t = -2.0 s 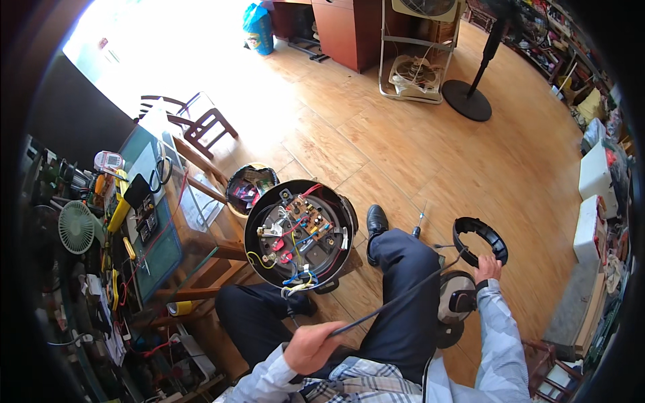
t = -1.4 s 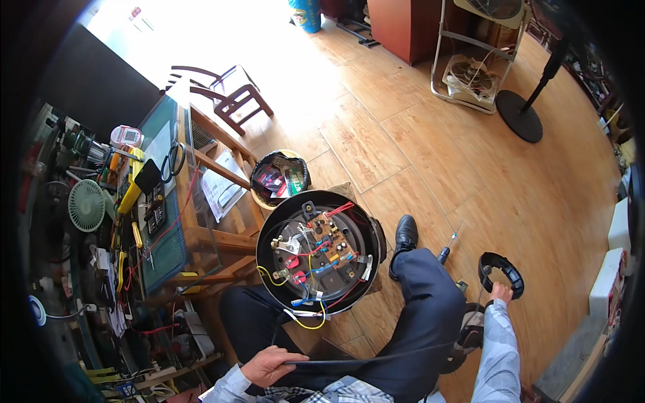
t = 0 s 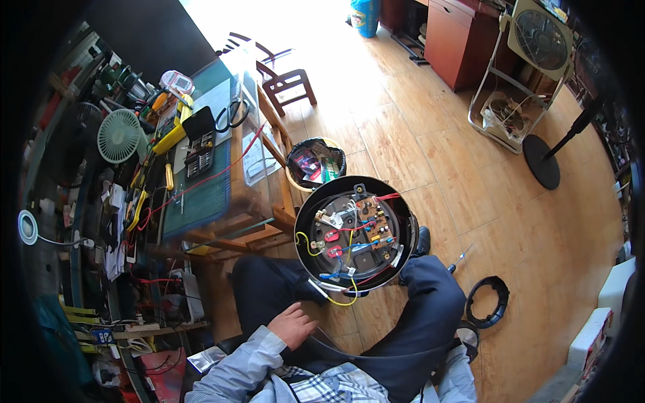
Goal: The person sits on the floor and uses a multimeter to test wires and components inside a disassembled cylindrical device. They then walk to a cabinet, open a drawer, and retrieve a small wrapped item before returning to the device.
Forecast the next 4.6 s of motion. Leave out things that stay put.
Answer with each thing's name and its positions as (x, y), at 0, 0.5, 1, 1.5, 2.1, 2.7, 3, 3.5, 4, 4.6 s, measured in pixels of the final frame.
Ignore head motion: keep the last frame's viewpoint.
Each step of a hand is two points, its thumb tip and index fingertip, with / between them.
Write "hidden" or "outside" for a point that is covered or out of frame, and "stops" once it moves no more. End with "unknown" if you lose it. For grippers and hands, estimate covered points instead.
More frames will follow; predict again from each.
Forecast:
black power cord: (353, 355) (383, 343) (339, 315) (261, 354) (305, 335) hidden hidden hidden hidden hidden
left hand: (307, 332)/(317, 324) (316, 325)/(322, 319) (329, 355)/(346, 331) (197, 316)/(211, 318) (282, 295)/(276, 278) (305, 260)/(298, 235) (302, 242)/(301, 215) (309, 226)/(308, 206) (315, 216)/(314, 203) (330, 208)/(330, 199)
right hand: (448, 317)/(444, 321) (507, 303)/(504, 300) (370, 375)/(365, 371) (426, 267)/(426, 261) (418, 215)/(414, 211) (416, 233)/(418, 233) (414, 241)/(421, 249) (413, 252)/(430, 257) (411, 235)/(424, 241) (412, 236)/(421, 239)

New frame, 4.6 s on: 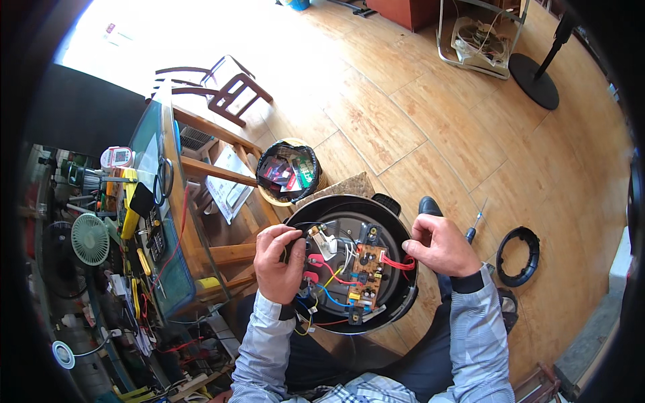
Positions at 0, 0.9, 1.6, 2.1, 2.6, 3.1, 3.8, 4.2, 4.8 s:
cylindrical cooker body with exposed wiring: (349, 264) (348, 266) (341, 269) (337, 271) (337, 269) (335, 270) (335, 271) (321, 283) (336, 271)
left hand: (301, 243)/(297, 233) (309, 236)/(305, 229) (303, 241)/(300, 231) (301, 242)/(300, 230) (299, 246)/(295, 232) (303, 245)/(289, 226) (301, 245)/(283, 233) (304, 246)/(283, 229) (307, 247)/(288, 229)
right hand: (408, 244)/(420, 243) (409, 245)/(422, 246) (406, 247)/(414, 247) (402, 266)/(411, 263) (414, 274)/(421, 277) stops

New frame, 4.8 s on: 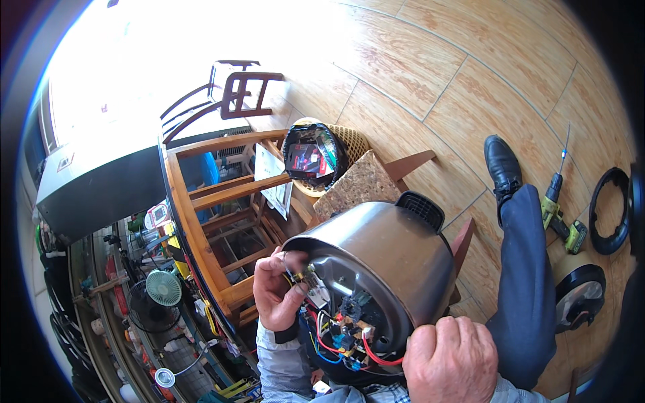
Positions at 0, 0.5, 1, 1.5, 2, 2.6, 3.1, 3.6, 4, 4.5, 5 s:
cylindrical cooker body with exposed wiring: (365, 287) (365, 287) (366, 287) (368, 289) (362, 295) (353, 302) (303, 333) (303, 328) (300, 328) (303, 329) (309, 335)
left hand: (304, 285)/(284, 265) (307, 285)/(286, 273) (302, 285)/(286, 261) (301, 301)/(290, 292) (315, 295)/(306, 290) (311, 291)/(303, 282) (308, 292)/(305, 283) (312, 293)/(307, 284) (316, 292)/(311, 283) (314, 292)/(308, 283) (336, 317)/(331, 310)
right hand: (424, 337)/(428, 344) (424, 338)/(429, 344) (422, 334)/(430, 342) (432, 301)/(456, 308) (447, 252)/(438, 225) (465, 225)/(458, 204) (347, 306)/(344, 295) (354, 285)/(355, 279) (350, 288)/(352, 287) (350, 284)/(354, 282) (400, 332)/(392, 320)

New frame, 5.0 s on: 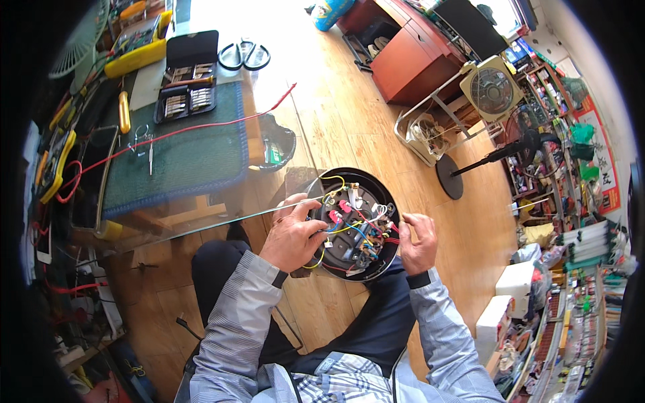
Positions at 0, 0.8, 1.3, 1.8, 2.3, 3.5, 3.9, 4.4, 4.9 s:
yellow analog multimeter: (55, 166) (55, 166) (55, 166) (55, 166) (55, 166) (57, 160) (50, 146) (164, 363) hidden
red test probe with lead: (286, 94) (286, 94) (286, 94) (286, 94) (286, 94) (286, 94) (286, 94) (286, 94) (278, 341)
left hand: (324, 237)/(324, 229) (312, 229)/(311, 219) (295, 309)/(292, 299) (288, 343)/(286, 338) (295, 345)/(298, 335) (74, 153)/(51, 159) (56, 161)/(32, 153) outside/(89, 273) unknown
right hand: (402, 225)/(403, 217) (385, 248)/(392, 238) (387, 242)/(390, 235) (393, 244)/(395, 237) (371, 287)/(376, 281) (329, 299)/(332, 294) (328, 301)/(331, 298) (279, 286)/(300, 224) (275, 350)/(269, 341)

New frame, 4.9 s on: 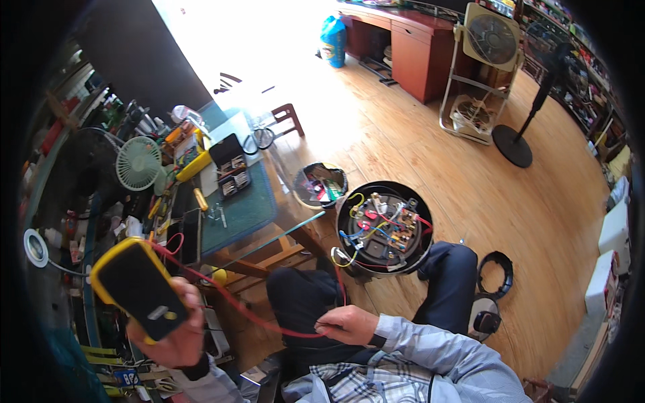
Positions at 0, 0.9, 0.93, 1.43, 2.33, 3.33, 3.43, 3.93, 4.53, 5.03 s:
yellow analog multimeter: (139, 289) (281, 235) (284, 240) (264, 206) stops
red test probe with lead: (328, 327) (483, 241) (483, 241) (455, 228) (387, 222) (393, 210) stops
black test probe with lead: hidden hidden hidden (446, 225) (363, 231) (353, 220) (353, 219) (354, 219) (358, 218) (360, 217)
left hand: (132, 314)/(163, 270) (281, 256)/(259, 228) (285, 263)/(262, 233) (270, 222)/(243, 206) (375, 228)/(371, 215) (360, 223)/(358, 222) stops
right hand: (322, 333)/(318, 327) (486, 228)/(477, 236) (487, 227)/(477, 235) (466, 201)/(452, 210) (372, 220)/(368, 216) (389, 199)/(389, 200) (387, 201)/(388, 202) stops

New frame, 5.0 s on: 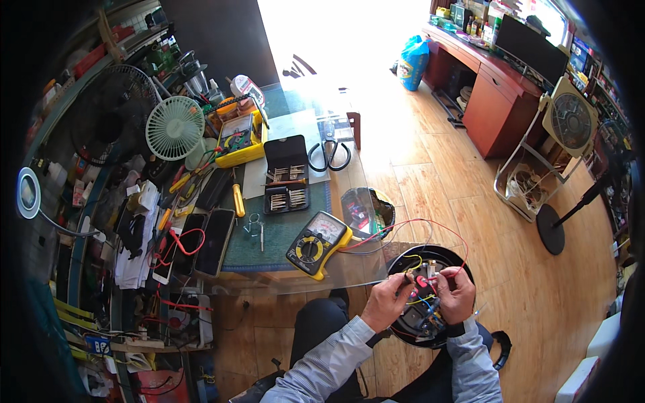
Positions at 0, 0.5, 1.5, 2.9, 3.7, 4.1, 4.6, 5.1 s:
red test probe with lead: (440, 277) (438, 279) (488, 265) (486, 261) stops
black test probe with lead: (409, 278) (401, 282) (360, 262) (381, 301) (349, 295) (350, 293) (358, 297) (373, 311)
left hand: (412, 286)/(410, 280) (408, 288)/(408, 282) (366, 267)/(367, 262) (388, 305)/(384, 300) (358, 294)/(354, 291) (358, 292)/(358, 287) (366, 299)/(362, 296) (385, 323)/(374, 320)
right hand: (440, 276)/(442, 275) (435, 279)/(439, 276) (484, 266)/(484, 258) (485, 261)/(486, 258) (483, 257)/(483, 256) stops

